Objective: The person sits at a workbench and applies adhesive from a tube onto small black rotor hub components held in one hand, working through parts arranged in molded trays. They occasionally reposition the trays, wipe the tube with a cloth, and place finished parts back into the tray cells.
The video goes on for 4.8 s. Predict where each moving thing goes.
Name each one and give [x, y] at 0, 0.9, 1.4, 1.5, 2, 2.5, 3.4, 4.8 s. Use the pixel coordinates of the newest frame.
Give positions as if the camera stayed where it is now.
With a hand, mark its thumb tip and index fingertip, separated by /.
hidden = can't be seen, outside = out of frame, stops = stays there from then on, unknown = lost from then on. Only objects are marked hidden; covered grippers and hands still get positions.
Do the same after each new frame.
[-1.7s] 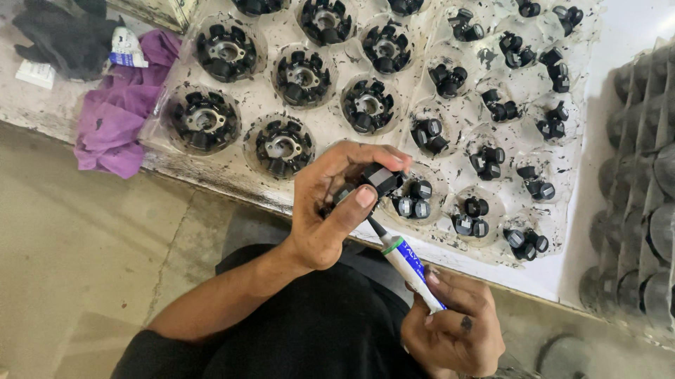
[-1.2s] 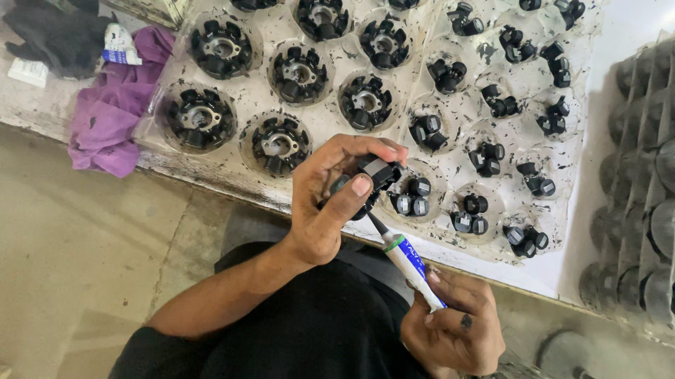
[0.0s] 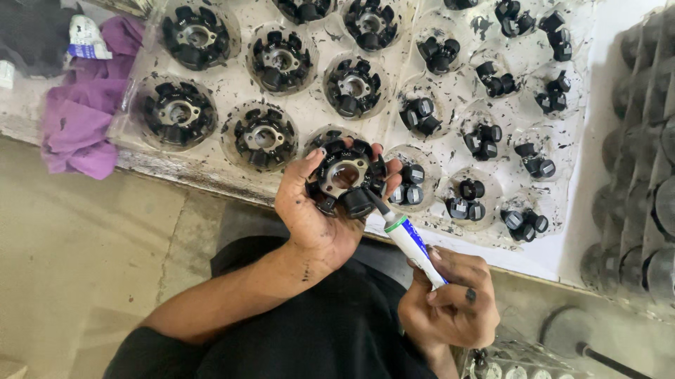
black ring-shaped rotor hub: [345, 177] outside hidden hidden hidden hidden outside hidden
white and blue adhesive tube: [411, 244] [393, 200] [385, 221] [384, 222] [389, 211] [362, 210] hidden hidden
left hand: [312, 152]/[350, 145] outside unknown
right hand: [419, 248]/[443, 290] [398, 212]/[413, 232] [389, 231]/[404, 250] [388, 234]/[403, 254] [392, 222]/[407, 236] [377, 226]/[395, 240] [393, 195]/[411, 193] outside

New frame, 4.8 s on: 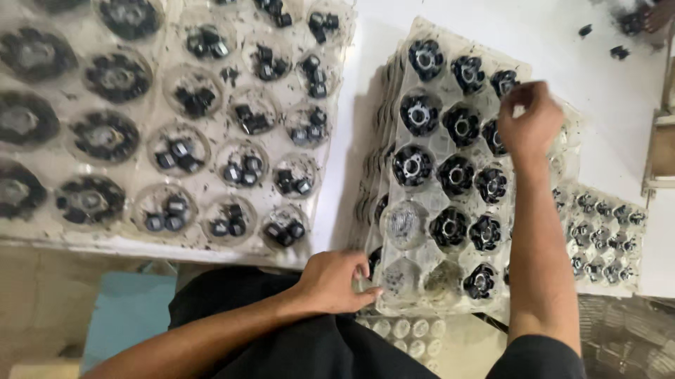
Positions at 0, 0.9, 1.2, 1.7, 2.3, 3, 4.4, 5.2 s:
partly filled clear tray of rotor hubs: [454, 179] [420, 173] [419, 167] [397, 138] [138, 55] [134, 82] [46, 103] outside
left hand: [373, 294]/[358, 276] [317, 236]/[310, 206] [331, 256]/[319, 233] [296, 228]/[292, 205] [56, 218]/[54, 193] outside outside outside
right hand: [510, 98]/[516, 94] [483, 55]/[493, 56] [494, 51]/[508, 55] [494, 2]/[497, 16] outside outside outside outside

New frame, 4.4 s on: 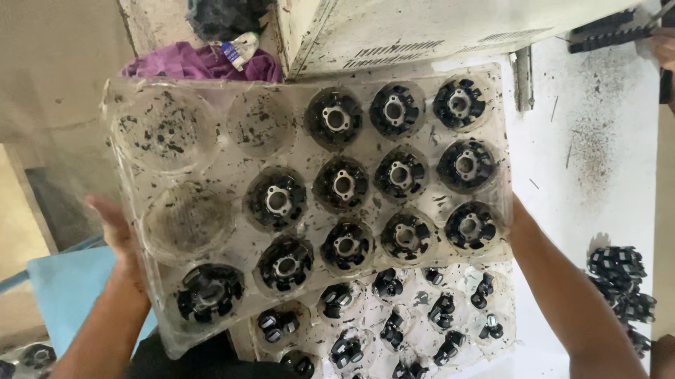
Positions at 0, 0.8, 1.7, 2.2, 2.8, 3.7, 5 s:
partly filled clear tray of rotor hubs: [332, 187] [317, 202] outside outside outside outside outside
clear tray of small black coils: [392, 321] [392, 321] [392, 321] [392, 321] [392, 321] [394, 308] [373, 266]
left hand: [98, 204]/[178, 176] outside/[91, 138] outside outside outside [295, 258]/[301, 247] [267, 216]/[268, 214]
right hand: [482, 149]/[456, 147] [542, 224]/[490, 200] outside outside outside outside [321, 364]/[327, 355]

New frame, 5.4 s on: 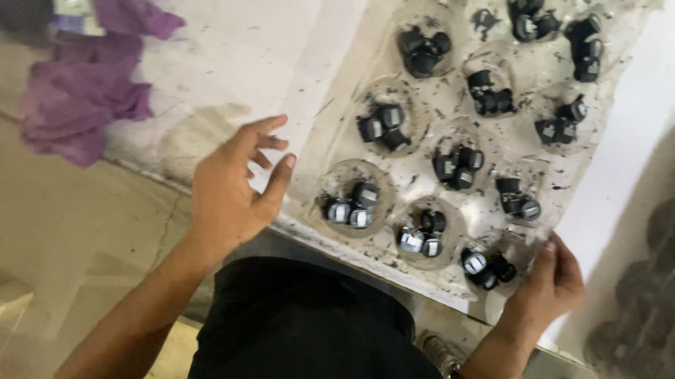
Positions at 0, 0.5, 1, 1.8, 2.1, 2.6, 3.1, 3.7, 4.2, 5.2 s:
crumpled white and blue adhesive tube: [76, 16] outside [191, 73] [122, 26] [119, 23] [136, 22] [153, 17] [475, 255] [445, 252] [427, 312]
clear tray of small black coils: [475, 126] [486, 137] stops
small black coil with metal tab: [336, 211] [336, 211] [336, 211] [336, 211] [336, 211] [336, 211] [336, 211] [336, 211] [347, 223] [377, 260]
left hand: [283, 159]/[277, 124] outside [204, 100]/[169, 58] [104, 34]/[91, 21] outside [130, 19]/outside [160, 23]/outside [400, 271]/[405, 242] [351, 191]/[354, 185] [374, 276]/[387, 241]
right hand: [545, 249]/[550, 241] [503, 297]/[509, 292] [437, 289]/[442, 276] [348, 267]/[351, 257] [341, 272]/[344, 262] [326, 277]/[326, 267] [339, 278]/[339, 271] [479, 278]/[476, 267] [466, 271]/[469, 260] [432, 326]/[451, 363]

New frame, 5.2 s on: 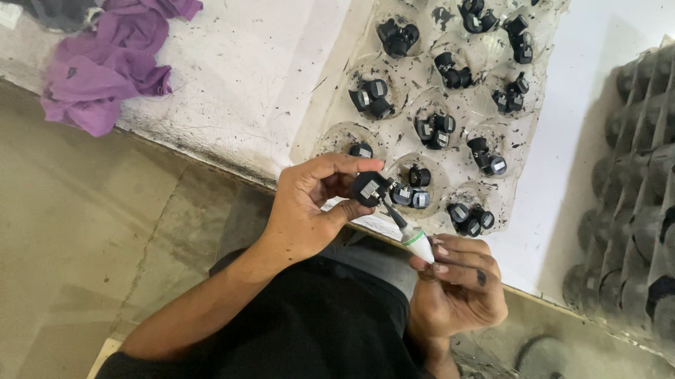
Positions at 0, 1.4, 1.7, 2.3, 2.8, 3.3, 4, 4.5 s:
crumpled white and blue adhesive tube: [415, 240] [410, 248] [449, 255] [429, 254] [419, 256] [416, 258] [440, 251] [436, 246]
small black coil with metal tab: [369, 188] [372, 199] [376, 209] [379, 214] [380, 221] [375, 221] [350, 177] [337, 153]
left hand: [368, 208]/[377, 167] [370, 222]/[382, 180] [377, 230]/[388, 190] [370, 222]/[389, 198] [370, 226]/[392, 211] [364, 219]/[389, 212] [354, 191]/[354, 158] [336, 170]/[327, 149]
right hand: [420, 246]/[439, 269] [413, 250]/[432, 282] [456, 266]/[488, 272] [429, 256]/[444, 270] [424, 259]/[434, 269] [422, 261]/[433, 270] [438, 254]/[457, 269] [432, 252]/[450, 262]

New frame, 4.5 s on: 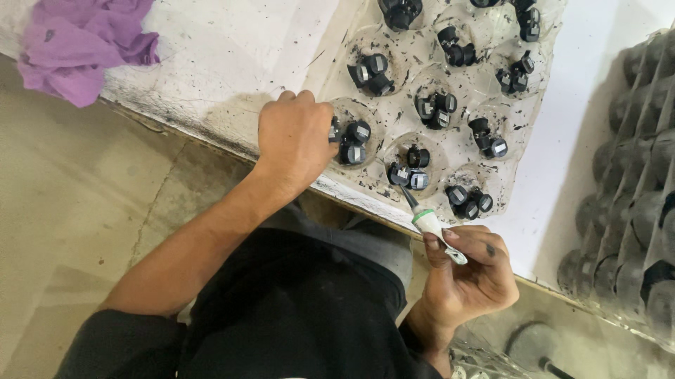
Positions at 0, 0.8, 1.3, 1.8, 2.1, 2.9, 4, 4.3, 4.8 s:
white and blue adhesive tube: hidden outside [27, 27] [211, 105] [317, 150] [445, 203] [445, 230] stops
crumpled white and blue adhesive tube: [432, 226] [338, 160] outside stops
small black coil with metal tab: [359, 132] [359, 132] [359, 132] [359, 132] [359, 132] hidden [397, 161] stops
left hand: [333, 148]/[323, 126] [316, 172]/[312, 155] outside unknown
right hand: [428, 232]/[446, 242] [341, 180]/[356, 170] [335, 189]/[347, 176] [371, 204]/[382, 197] [375, 208]/[395, 175] [449, 220]/[466, 216] [457, 240]/[469, 267] [456, 236]/[469, 280] [452, 236]/[467, 281]

